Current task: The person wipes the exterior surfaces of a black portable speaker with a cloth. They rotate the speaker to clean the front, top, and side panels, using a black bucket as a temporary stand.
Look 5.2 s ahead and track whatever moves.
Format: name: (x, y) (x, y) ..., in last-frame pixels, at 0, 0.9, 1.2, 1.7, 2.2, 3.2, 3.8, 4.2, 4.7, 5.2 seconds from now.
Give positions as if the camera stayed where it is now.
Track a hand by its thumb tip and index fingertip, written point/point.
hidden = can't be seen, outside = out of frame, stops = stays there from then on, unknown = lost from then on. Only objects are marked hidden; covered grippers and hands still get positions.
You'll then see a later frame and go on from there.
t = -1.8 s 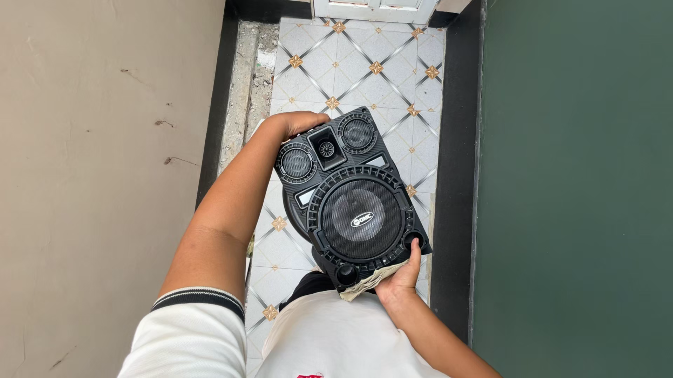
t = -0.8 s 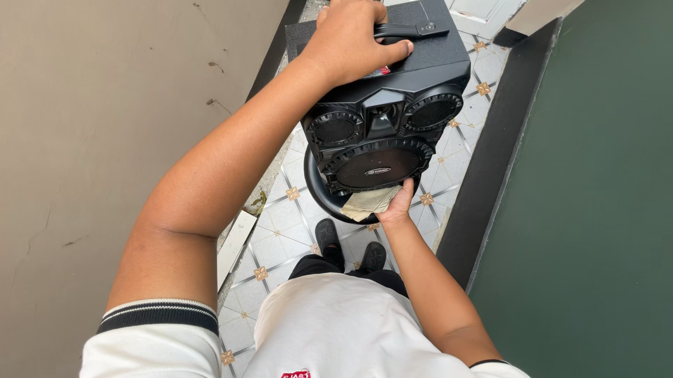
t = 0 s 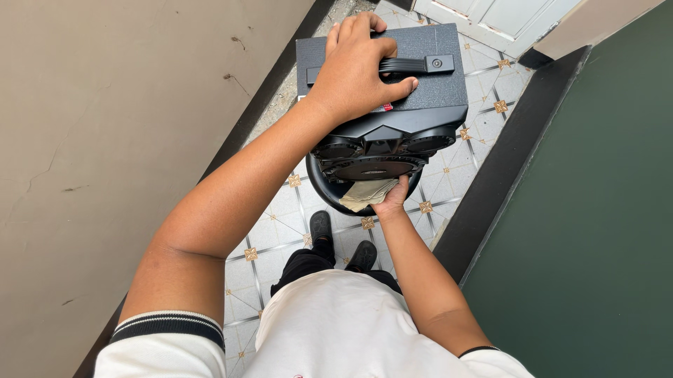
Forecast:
black portable speaker: (379, 109) (375, 106) (369, 104) (364, 117) (366, 114) stops
folded beige cloth: (367, 193) (411, 218) (477, 181) (421, 70) (440, 57) (440, 48) (491, 65) (452, 93) (426, 127) (429, 105)
left hand: (413, 86)/(388, 66) (405, 90)/(382, 64) (401, 62)/(383, 28) (385, 74)/(379, 8) (385, 74)/outside (387, 76)/outside (387, 77)/(375, 2) (389, 75)/(376, 12) (390, 71)/(379, 28) (383, 66)/(362, 27)
right hand: (401, 163)/(383, 156) (435, 186)/(397, 190) (523, 160)/(480, 133) (415, 47)/(426, 25) (426, 39)/outside (406, 50)/outside (484, 51)/outside (474, 70)/(489, 37) (407, 136)/(420, 97) (410, 103)/(424, 64)

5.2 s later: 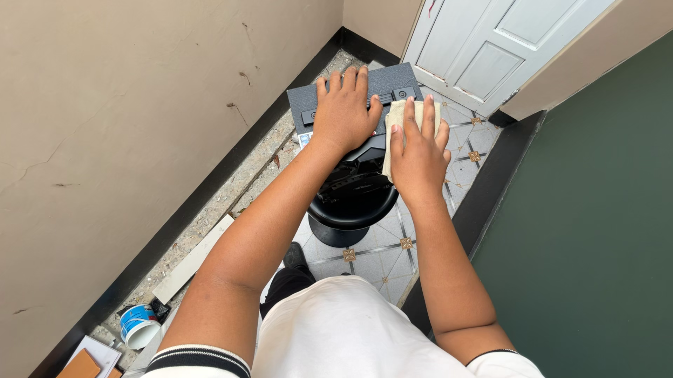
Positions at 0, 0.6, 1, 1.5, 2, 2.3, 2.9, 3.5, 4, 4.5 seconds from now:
black portable speaker: (355, 134) (361, 126) (357, 122) (360, 122) (367, 120) (365, 120) (366, 121) (362, 131) (356, 137) (353, 142)
folded beige cloth: (410, 134) (427, 120) (403, 129) (361, 160) (325, 187) (328, 189) (349, 177) (354, 195) (403, 193) (394, 181)
left hand: (376, 100)/(361, 69) (387, 113)/(360, 60) (384, 109)/(355, 61) (383, 108)/(357, 63) (388, 108)/(363, 63) (388, 105)/(362, 62) (389, 106)/(365, 65) (389, 106)/(370, 70) (370, 88)/(356, 57) (363, 81)/(348, 58)
right hand: (395, 131)/(408, 103) (442, 95)/(443, 83) (398, 123)/(423, 99) (361, 157)/(389, 133) (336, 183)/(372, 176) (345, 189)/(370, 177) (361, 171)/(395, 162) (346, 185)/(394, 177) (406, 176)/(441, 163) (400, 179)/(428, 157)

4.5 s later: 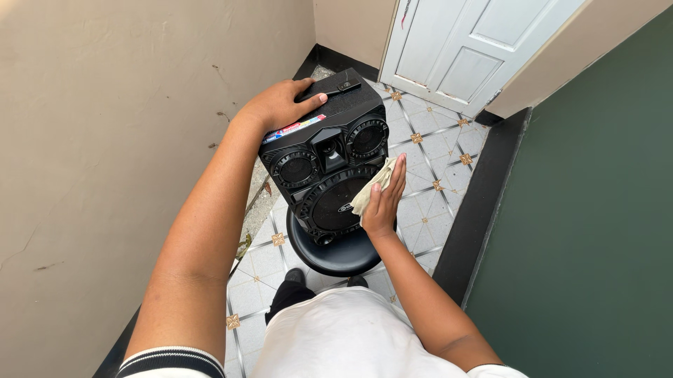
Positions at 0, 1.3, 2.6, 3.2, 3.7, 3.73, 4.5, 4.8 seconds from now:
folded beige cloth: (373, 186) (370, 174) (342, 180) (334, 138) (351, 195) (351, 195) (348, 191) (346, 188)
left hand: (324, 97)/(309, 78) (316, 93)/(302, 92) (315, 93)/(302, 91) (316, 93)/(301, 90) (315, 97)/(306, 89) (315, 97)/(305, 91) (333, 114)/(313, 84) (331, 127)/(320, 89)
right hand: (378, 183)/(402, 156) (361, 175)/(380, 149) (334, 181)/(355, 156) (318, 145)/(341, 113) (338, 202)/(358, 176) (339, 202)/(358, 176) (335, 198)/(354, 172) (333, 197)/(352, 169)

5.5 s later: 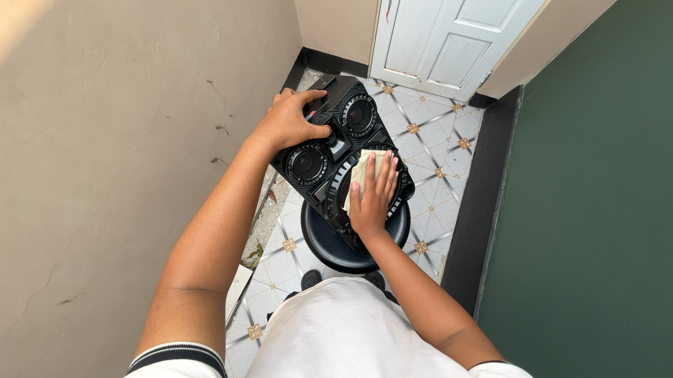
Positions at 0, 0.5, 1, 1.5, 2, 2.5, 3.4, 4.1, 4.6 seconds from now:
black portable speaker: (339, 160) (338, 160) (335, 161) (335, 169) (332, 177) stops
folded beige cloth: (367, 176) (382, 173) (385, 171) (390, 187) (374, 192) (363, 214) (367, 193) (345, 169) (358, 161)
left hand: (327, 136)/(323, 95) (326, 135)/(322, 95) (321, 137)/(317, 99) (316, 135)/(317, 102) (315, 140)/(316, 108) (316, 141)/(317, 110) (319, 144)/(316, 111) stops
right hand: (355, 182)/(374, 154) (380, 170)/(402, 147) (380, 163)/(400, 138) (391, 170)/(408, 151) (363, 186)/(393, 160) (346, 215)/(375, 186) (351, 192)/(373, 161) (335, 166)/(355, 134) (356, 149)/(382, 121)

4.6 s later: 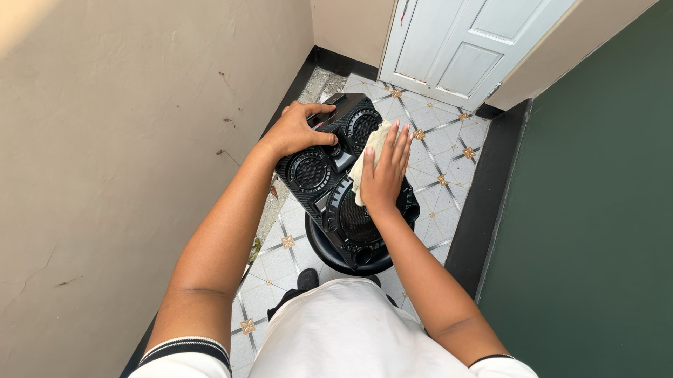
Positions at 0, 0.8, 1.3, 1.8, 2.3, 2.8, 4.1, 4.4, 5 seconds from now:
black portable speaker: (345, 178) (345, 177) (347, 174) (347, 175) (344, 173) (343, 175) (360, 185) stops
folded beige cloth: (371, 160) (370, 214) (377, 185) (361, 218) (398, 213) (408, 213) (410, 237) (410, 233) (429, 197)
left hand: (333, 145)/(332, 109) (336, 145)/(335, 109) (333, 140)/(331, 106) (332, 141)/(329, 106) (329, 141)/(325, 107) (329, 143)/(326, 109) (381, 212)/(395, 162) (377, 216)/(392, 165) (377, 221)/(391, 169)
right hand: (369, 148)/(398, 121) (358, 218)/(379, 188) (374, 173)/(402, 151) (348, 221)/(367, 190) (401, 201)/(422, 185) (419, 179)/(411, 184) (423, 202)/(403, 202) (425, 196)/(404, 195) (435, 171)/(420, 163)

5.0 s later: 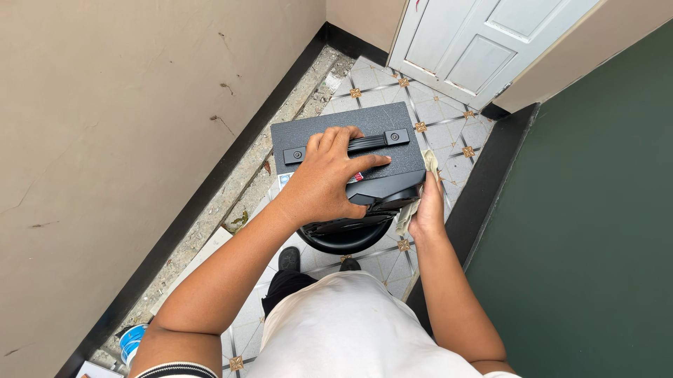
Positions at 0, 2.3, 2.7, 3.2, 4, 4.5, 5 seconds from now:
black portable speaker: (349, 170) (348, 171) (343, 169) (362, 165) (366, 148) stops
folded beige cloth: (419, 192) (418, 131) (417, 127) (448, 138) (421, 172) (434, 152) (440, 134)
left hand: (363, 213)/(387, 161) outside outside/(592, 377) (338, 122)/(335, 106) (344, 96)/(339, 92) (349, 98)/(340, 92) (342, 99)/(336, 94)
right hand: (429, 167)/(416, 156) (390, 138)/(413, 107) (388, 134)/(416, 101) (417, 123)/(434, 98) (417, 162)/(427, 134) (435, 139)/(445, 112) (440, 123)/(465, 104)

